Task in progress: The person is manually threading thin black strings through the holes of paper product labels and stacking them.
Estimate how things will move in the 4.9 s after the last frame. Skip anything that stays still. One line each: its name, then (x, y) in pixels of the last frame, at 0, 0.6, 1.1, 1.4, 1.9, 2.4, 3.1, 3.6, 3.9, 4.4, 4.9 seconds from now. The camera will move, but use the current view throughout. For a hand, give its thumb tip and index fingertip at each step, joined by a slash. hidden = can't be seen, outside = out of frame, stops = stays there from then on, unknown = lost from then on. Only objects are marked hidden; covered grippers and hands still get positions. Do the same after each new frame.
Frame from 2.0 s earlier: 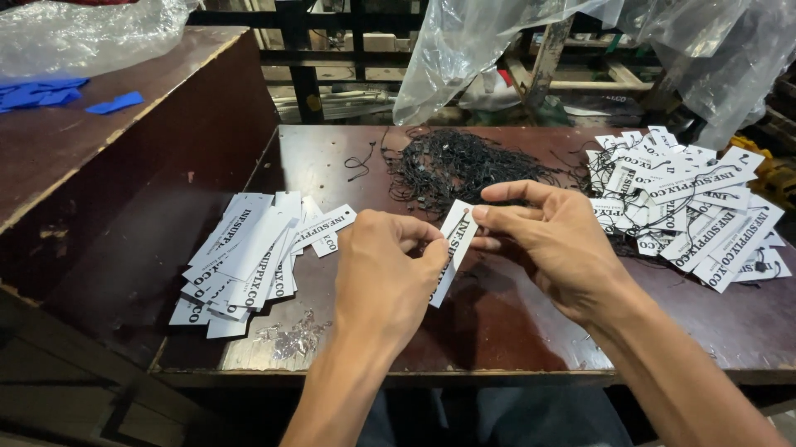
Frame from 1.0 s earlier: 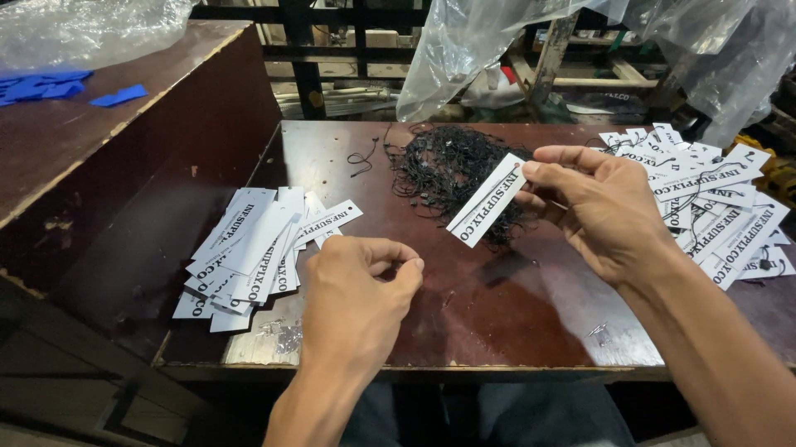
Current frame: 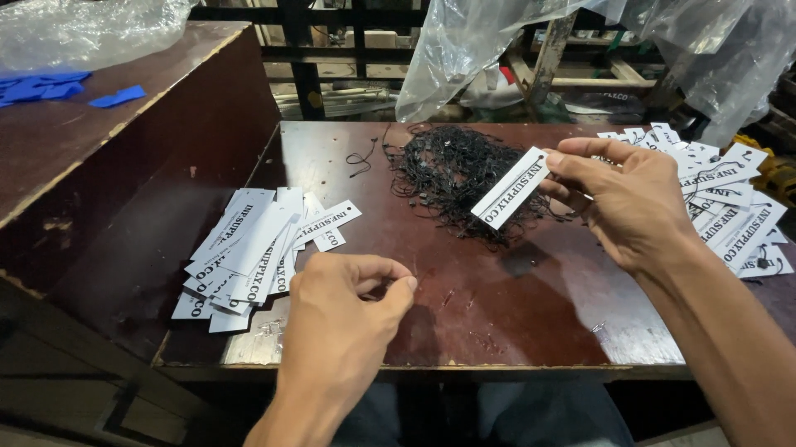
white printed paper label: (511, 189) (625, 156) (718, 151) (700, 160) (691, 164) stops
thin black string: (476, 223) (611, 179) (701, 188) (691, 191) hidden hidden hidden hidden hidden hidden hidden
thin black string: hidden hidden hidden hidden hidden hidden (399, 185) (353, 196) (385, 221) (418, 225) (410, 225)
left hand: (407, 280)/(420, 301) (427, 285)/(435, 291) (420, 285)/(431, 294) (419, 285)/(430, 296) (421, 263)/(434, 263) (431, 206)/(423, 206) (384, 181)/(391, 184) (343, 179)/(354, 181) (377, 210)/(391, 210) (398, 221)/(405, 227) (390, 227)/(404, 225)
right hand: (549, 158)/(558, 152) (675, 145)/(692, 140) (776, 141)/outside (761, 148)/(788, 151) (619, 187)/(628, 176) (484, 223)/(484, 212) (473, 222)/(479, 203) (486, 205)/(489, 191) (459, 182)/(454, 174) (429, 191)/(419, 181) (415, 212)/(421, 211)

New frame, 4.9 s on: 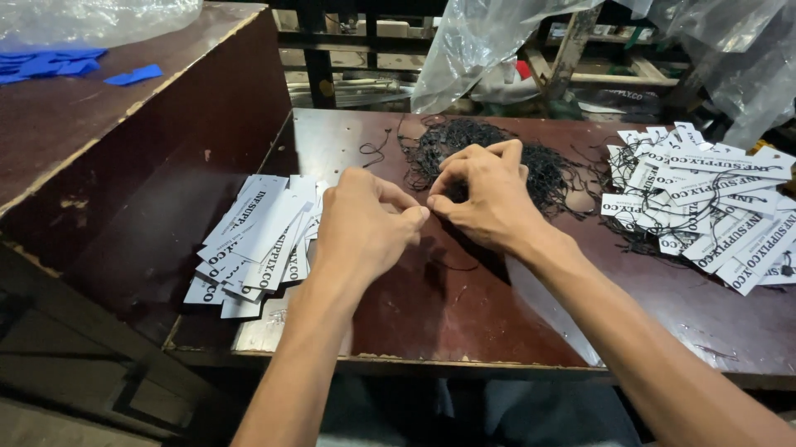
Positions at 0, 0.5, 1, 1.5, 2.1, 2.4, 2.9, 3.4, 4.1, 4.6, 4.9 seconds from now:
white printed paper label: (269, 226) (269, 226) (269, 226) (269, 226) (269, 226) (269, 226) (269, 226) (285, 190) (303, 186) (417, 242) (438, 247)
thin black string: (428, 216) (427, 190) (360, 204) (387, 191) (433, 232) (476, 233) (492, 209) (464, 252) (465, 254) (476, 250) (475, 250)
left hand: (409, 217)/(423, 215) (413, 193)/(406, 169) (360, 167)/(344, 141) (398, 187)/(393, 171) (424, 241)/(424, 236) (435, 255)/(433, 248) (398, 249)/(397, 242) (303, 211)/(286, 192) (282, 180)/(294, 178) (418, 207)/(423, 208) (436, 212)/(444, 214)
right hand: (432, 203)/(438, 203) (445, 200)/(445, 188) (474, 205)/(469, 187) (407, 202)/(382, 226) (432, 196)/(423, 193) (480, 173)/(471, 176) (507, 159)/(500, 161) (487, 207)/(478, 207) (474, 219)/(469, 217) (471, 214)/(464, 223) (469, 218)/(456, 226)

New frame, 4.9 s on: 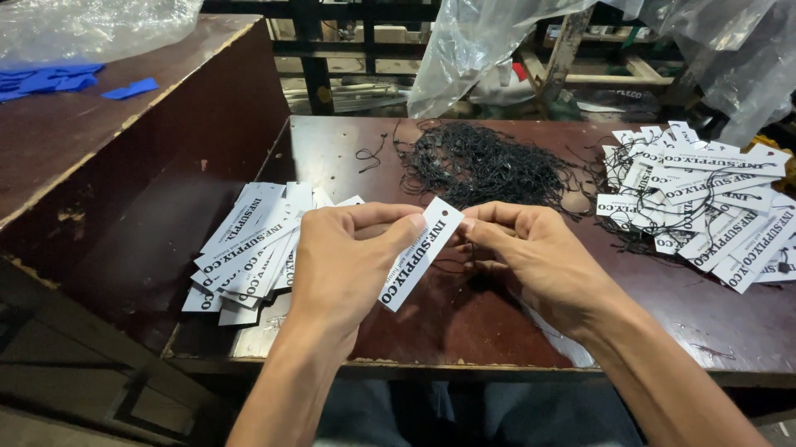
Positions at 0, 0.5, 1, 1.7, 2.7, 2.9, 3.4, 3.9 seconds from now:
white printed paper label: (420, 255) (429, 267) (433, 268) (440, 259) (455, 230) (457, 225) (480, 204) (503, 191)
thin black string: (466, 255) (464, 259) (459, 257) (460, 255) (457, 229) (460, 228) (461, 222) (465, 222)
left hand: (425, 218)/(434, 220) (432, 230)/(438, 234) (430, 234)/(438, 235) (447, 227)/(454, 224) (419, 247)/(436, 259) (414, 252)/(430, 265) (398, 267)/(409, 272) (391, 271)/(402, 273)
right hand: (459, 223)/(448, 231) (460, 224)/(441, 233) (455, 225)/(437, 233) (449, 229)/(439, 233) (482, 205)/(479, 207) (491, 197)/(490, 198) (519, 176)/(522, 180) (545, 165)/(543, 166)

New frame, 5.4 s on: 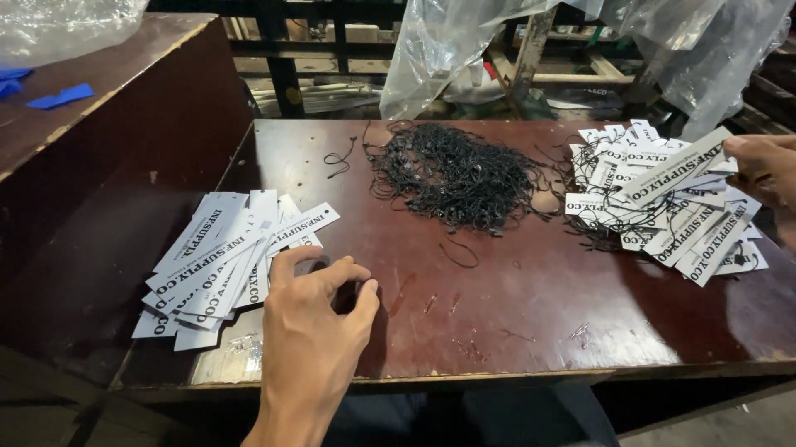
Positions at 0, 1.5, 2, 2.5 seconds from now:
white printed paper label: (678, 168) (688, 198) stops
left hand: (370, 288)/(372, 283) (371, 295)/(373, 293) (376, 287)/(380, 277) (369, 271)/(371, 259)
right hand: (729, 138)/(721, 146) (720, 169)/(707, 161) (537, 200)/(533, 189) (481, 182)/(477, 180)

